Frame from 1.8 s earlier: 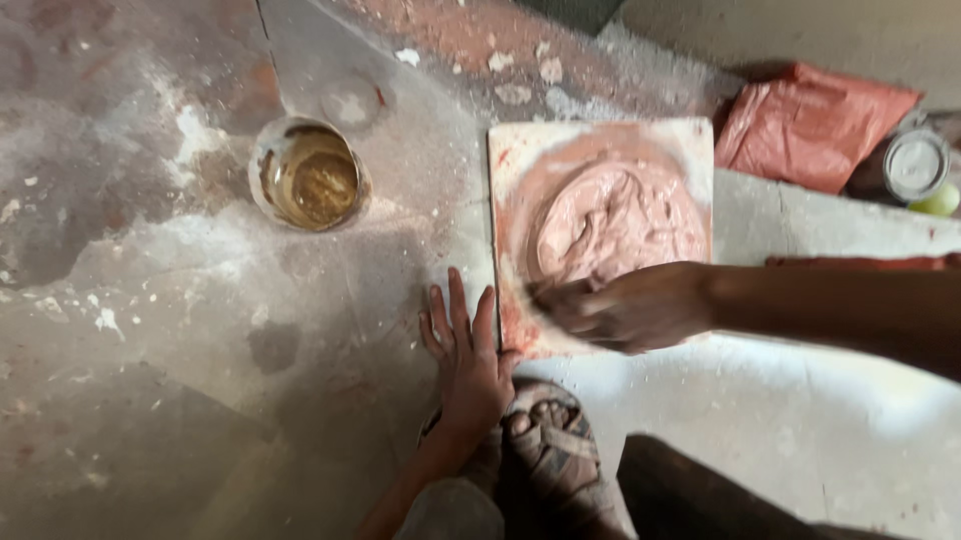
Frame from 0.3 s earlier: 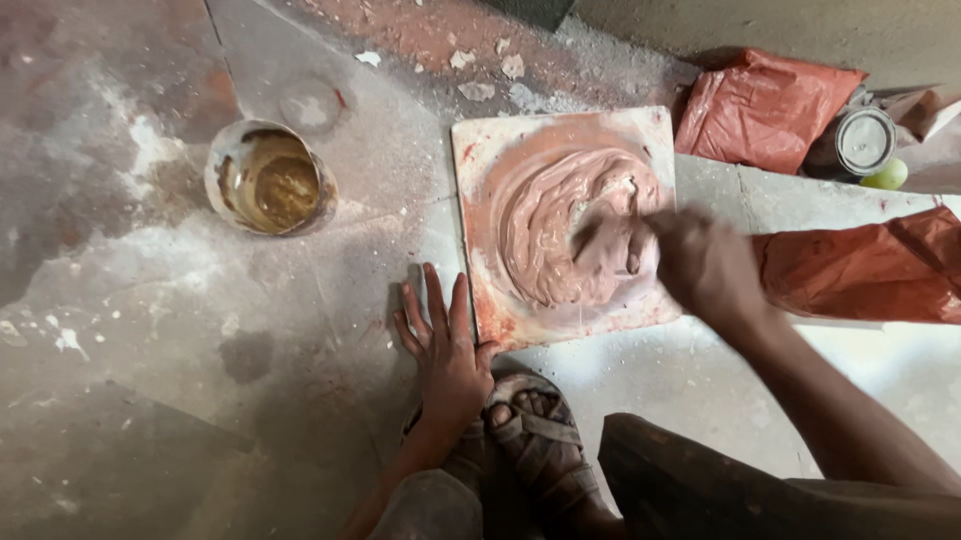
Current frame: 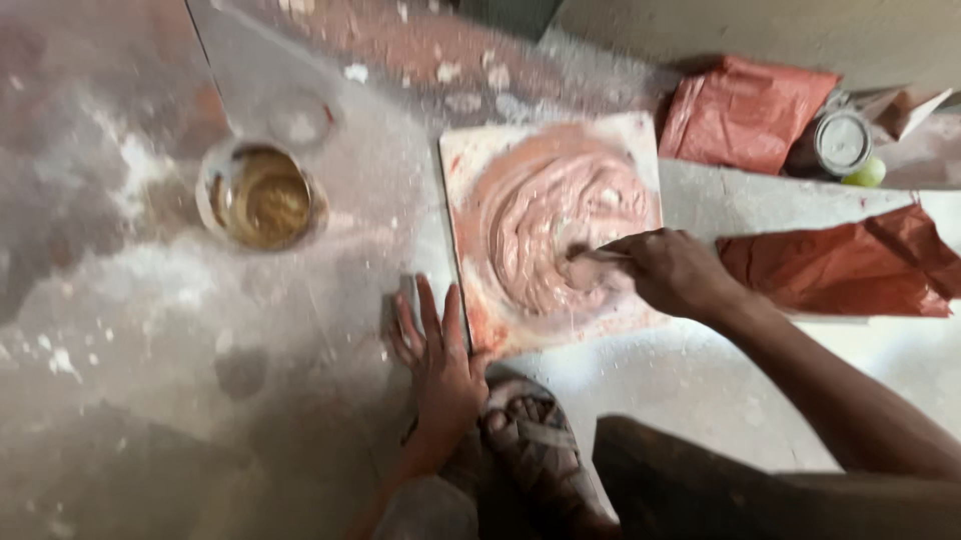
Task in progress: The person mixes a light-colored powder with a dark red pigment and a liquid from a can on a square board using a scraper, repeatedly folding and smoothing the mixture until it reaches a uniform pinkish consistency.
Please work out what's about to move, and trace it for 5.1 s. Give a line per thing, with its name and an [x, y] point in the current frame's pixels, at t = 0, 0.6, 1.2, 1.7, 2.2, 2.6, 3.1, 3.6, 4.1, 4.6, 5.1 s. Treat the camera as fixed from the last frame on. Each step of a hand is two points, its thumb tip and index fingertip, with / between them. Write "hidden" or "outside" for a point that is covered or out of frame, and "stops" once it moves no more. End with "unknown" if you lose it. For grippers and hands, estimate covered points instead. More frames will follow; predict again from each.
flat metal scraper: [598, 261] [613, 165] [638, 253] [607, 249] [610, 274] [599, 252] [509, 168] [589, 227] [513, 187] [645, 293] [584, 306]
right hand: [627, 243]/[608, 239] [636, 148]/[616, 142] [649, 246]/[640, 257] [627, 233]/[596, 232] [637, 255]/[591, 256] [613, 239]/[570, 247] [532, 170]/[505, 187] [645, 231]/[614, 256] [573, 177]/[531, 197] [658, 286]/[646, 286] [596, 291]/[552, 296]

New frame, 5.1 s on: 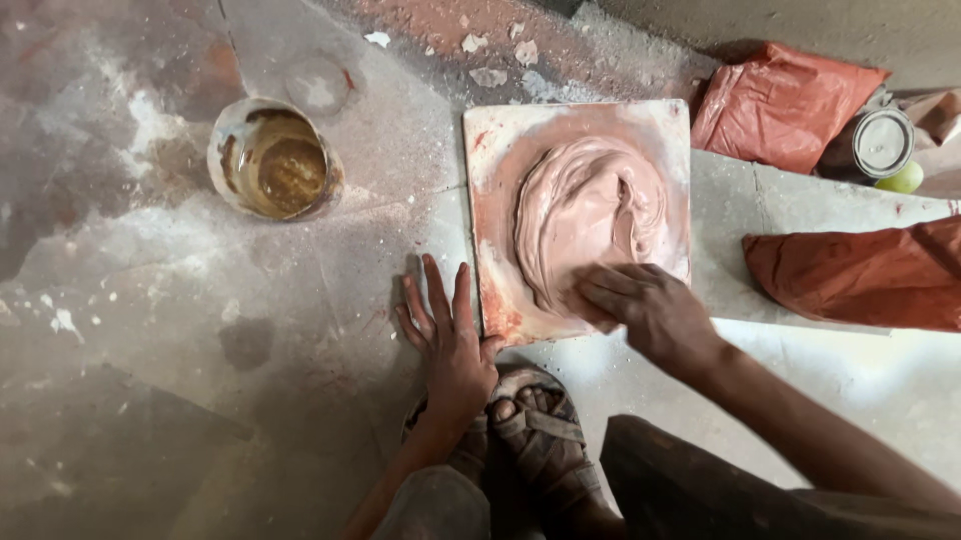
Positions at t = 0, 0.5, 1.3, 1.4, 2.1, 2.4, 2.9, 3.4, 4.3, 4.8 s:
flat metal scraper: [595, 300] [618, 219] [514, 151] [504, 213] [548, 279] [542, 156] [667, 298] [653, 243] [637, 265] [599, 249]
left hand: [506, 333]/[462, 264] [505, 336]/[463, 266] [497, 325]/[462, 266] [503, 326]/[461, 264] [504, 331]/[456, 265] [504, 331]/[453, 264] [507, 332]/[462, 266] [505, 334]/[459, 265] [571, 342]/[561, 304] [552, 303]/[553, 299]
right hand: [608, 286]/[562, 289] [669, 226]/[618, 228] [546, 155]/[521, 151] [522, 210]/[506, 217] [605, 270]/[574, 261] [604, 158]/[545, 172] [679, 287]/[669, 299] [675, 282]/[663, 253] [649, 297]/[653, 269] [634, 292]/[622, 254]

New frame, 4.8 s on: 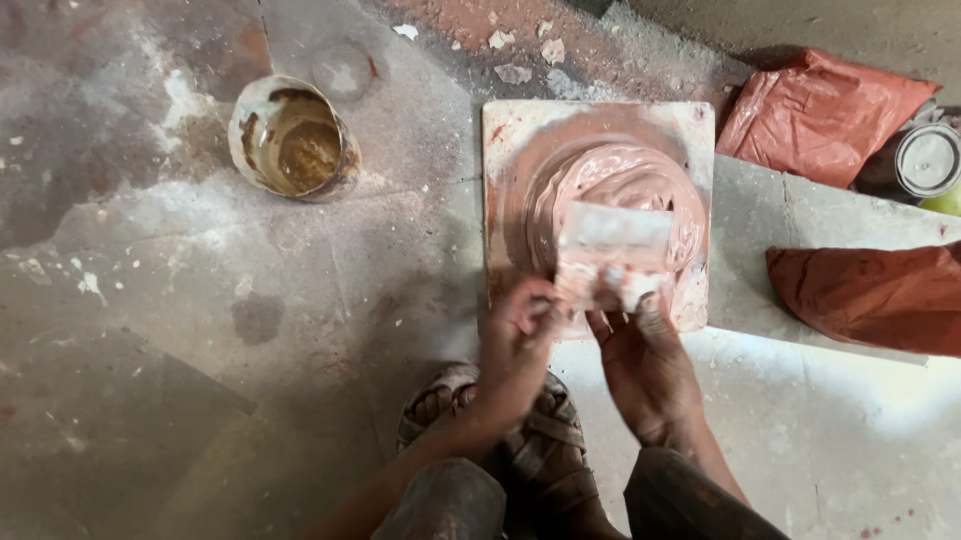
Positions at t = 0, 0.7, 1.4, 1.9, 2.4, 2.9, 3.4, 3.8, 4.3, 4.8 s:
flat metal scraper: [613, 258] [570, 306] [577, 278] [585, 241] [596, 272] [577, 278] [587, 261] [597, 256] [617, 253] [610, 278]
left hand: [562, 308]/[563, 304] [514, 246]/[523, 232] [516, 217]/[532, 198] [520, 182]/[524, 165] [555, 206]/[559, 188] [562, 212]/[593, 184] [558, 201]/[556, 173] [565, 198]/[566, 174] [588, 186]/[581, 164] [570, 220]/[597, 187]
right hand: [646, 302]/[637, 265] [621, 310]/[638, 226] [604, 304]/[571, 270] [633, 327]/[676, 213] [633, 311]/[631, 247] [685, 310]/[619, 296] [654, 265]/[636, 213] [656, 276]/[736, 205] [608, 315]/[614, 249] [669, 294]/[650, 227]

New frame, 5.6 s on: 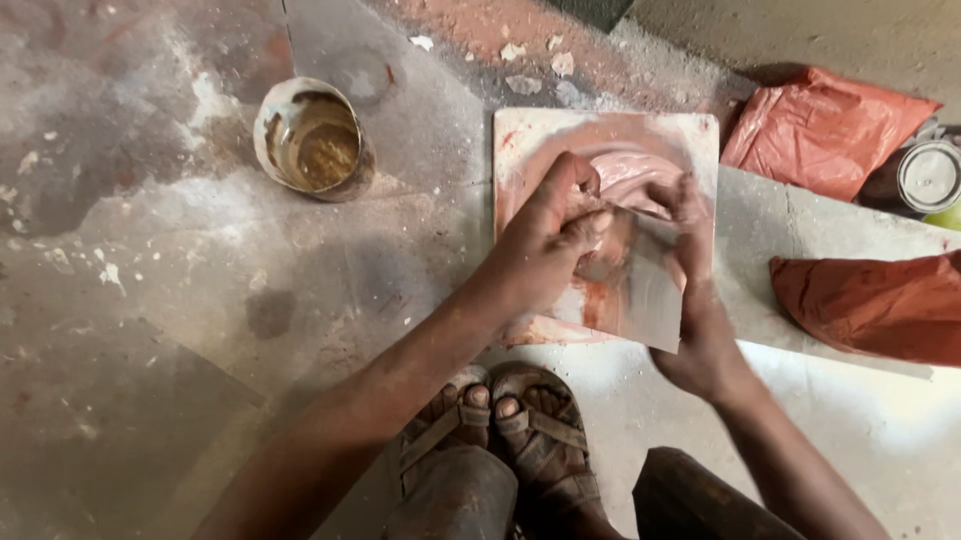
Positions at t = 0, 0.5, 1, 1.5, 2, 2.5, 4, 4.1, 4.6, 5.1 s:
flat metal scraper: [622, 280] [516, 183] [600, 238] [600, 233] [639, 264] [613, 227] [586, 196] [574, 192] [567, 175] [562, 182]
left hand: [602, 218]/[602, 189] [510, 164]/[553, 168] [565, 177]/[569, 186] [554, 188]/[560, 180] [576, 195]/[579, 190] [547, 155]/[550, 154] [555, 165]/[563, 176] [541, 167]/[561, 183] [523, 132]/[516, 95] [520, 145]/[517, 101]
right hand: [614, 301]/[689, 198] [693, 280]/[750, 177] [681, 172]/[717, 62] [694, 215]/[860, 75] [668, 212]/[783, 78] [647, 288]/[714, 154] [643, 284]/[657, 175] [653, 283]/[642, 177] [677, 273]/[677, 275] [715, 244]/[687, 152]

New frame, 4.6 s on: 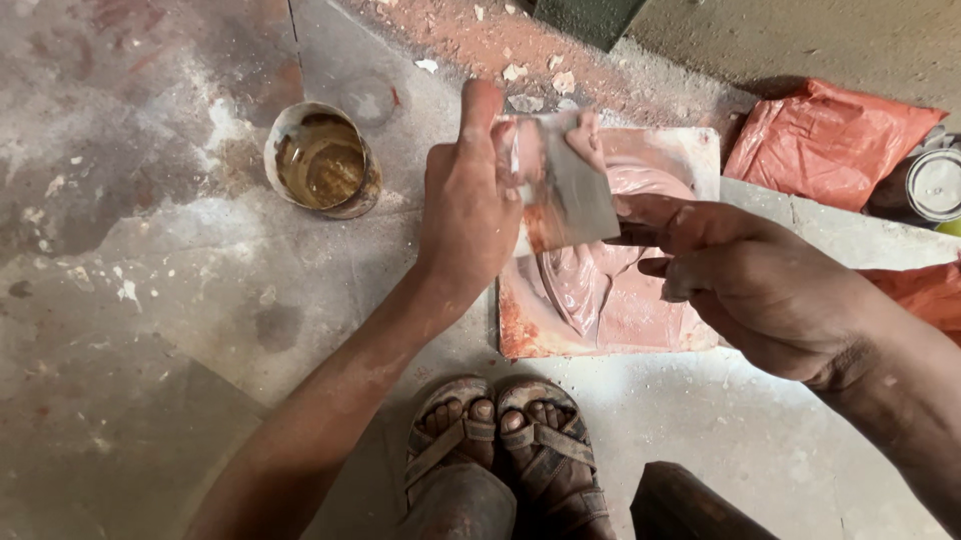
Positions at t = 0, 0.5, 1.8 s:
flat metal scraper: [556, 183] [552, 190] [698, 126]
left hand: [511, 143]/[502, 108] [509, 156]/[504, 114] [507, 339]/[500, 308]
right hand: [666, 276]/[667, 278] [705, 246]/[674, 157] [710, 127]/[717, 124]

